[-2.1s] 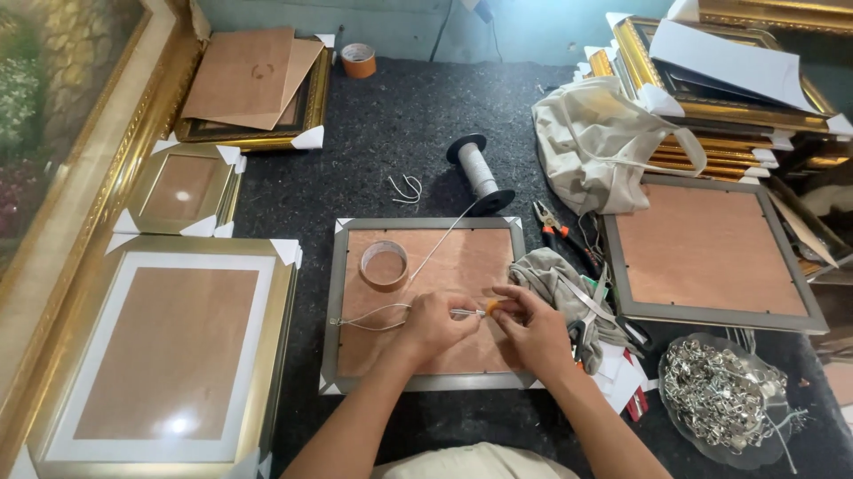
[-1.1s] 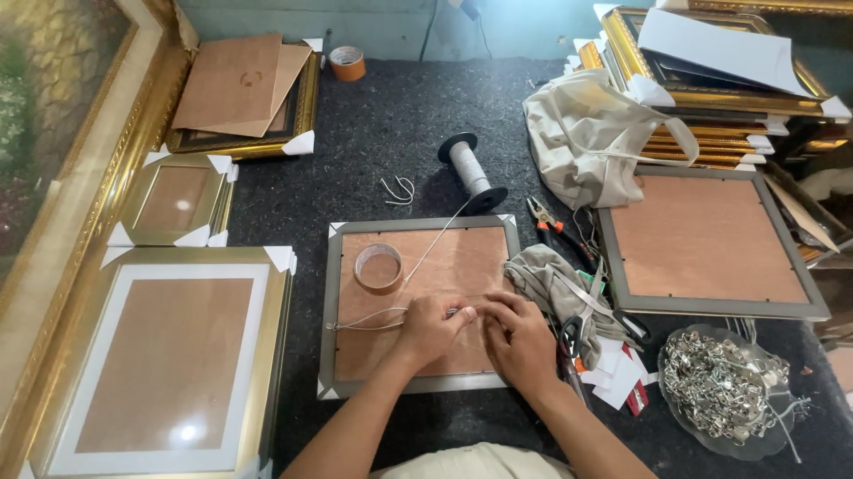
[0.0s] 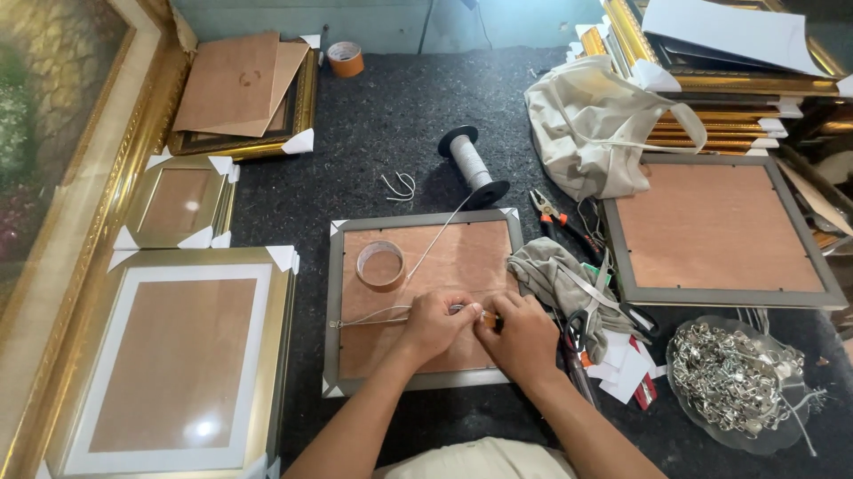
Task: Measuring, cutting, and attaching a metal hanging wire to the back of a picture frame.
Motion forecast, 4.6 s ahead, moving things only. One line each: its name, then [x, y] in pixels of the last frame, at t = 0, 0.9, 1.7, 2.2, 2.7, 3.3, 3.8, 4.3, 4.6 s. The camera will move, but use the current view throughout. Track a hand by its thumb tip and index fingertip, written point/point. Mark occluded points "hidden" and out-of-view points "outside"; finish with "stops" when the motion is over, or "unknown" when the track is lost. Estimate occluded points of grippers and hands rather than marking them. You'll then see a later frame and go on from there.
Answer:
grey-backed picture frame: [426, 301] [426, 301] [426, 301] [426, 301] [426, 301] [432, 296] [435, 309] [451, 272] [399, 259]
roll of orange tape: [381, 265] [381, 265] [381, 265] [381, 265] [362, 199] [375, 186] stops
looped hanging wire: [413, 314] [412, 314] [408, 316] [439, 316] [419, 316] [409, 323] [406, 364] hidden hidden
left hand: [477, 306]/[478, 311] [473, 305]/[475, 307] [473, 322]/[472, 316] [454, 314]/[451, 305] [369, 215]/[368, 219] [492, 339]/[474, 329] [457, 391]/[467, 368] [435, 329]/[412, 294] [233, 383]/[268, 369]
right hand: [484, 324]/[493, 320] [502, 290]/[502, 283] [488, 323]/[502, 325] [477, 327]/[476, 301] [479, 327]/[489, 286] [533, 300]/[522, 268] [589, 286]/[567, 263] [583, 280]/[559, 264] [538, 285]/[533, 272]

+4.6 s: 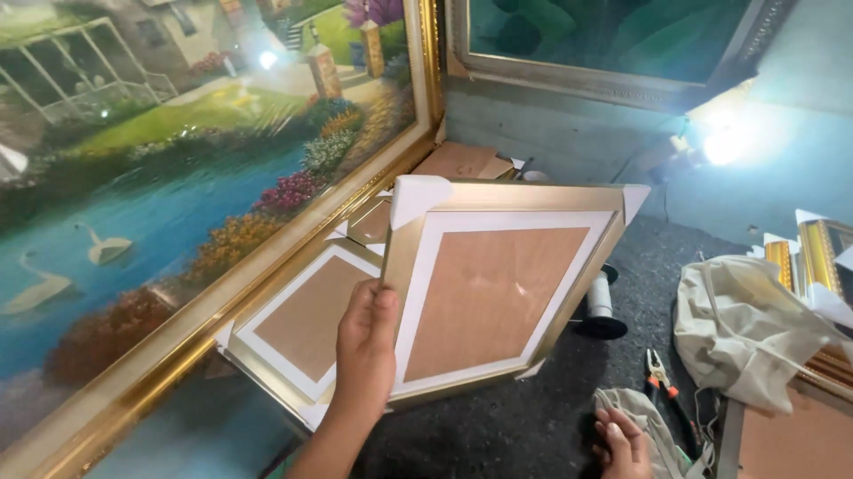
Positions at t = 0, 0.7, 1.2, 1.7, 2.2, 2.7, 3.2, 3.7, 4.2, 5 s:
grey-backed picture frame: [500, 293] [381, 315] [327, 325] [311, 312] [324, 324] [320, 326] [324, 322] [315, 311] stops
looped hanging wire: hidden hidden [380, 355] [356, 337] [367, 361] [365, 363] [371, 362] [350, 349] stops
left hand: [387, 293]/[399, 306] [367, 360]/[389, 296] [198, 366]/[201, 358] [200, 333]/[201, 323] [227, 343]/[205, 336] [236, 345]/[202, 341] [240, 347]/[208, 344] [387, 379]/[381, 341] [481, 371]/[479, 332] [479, 367]/[478, 335]

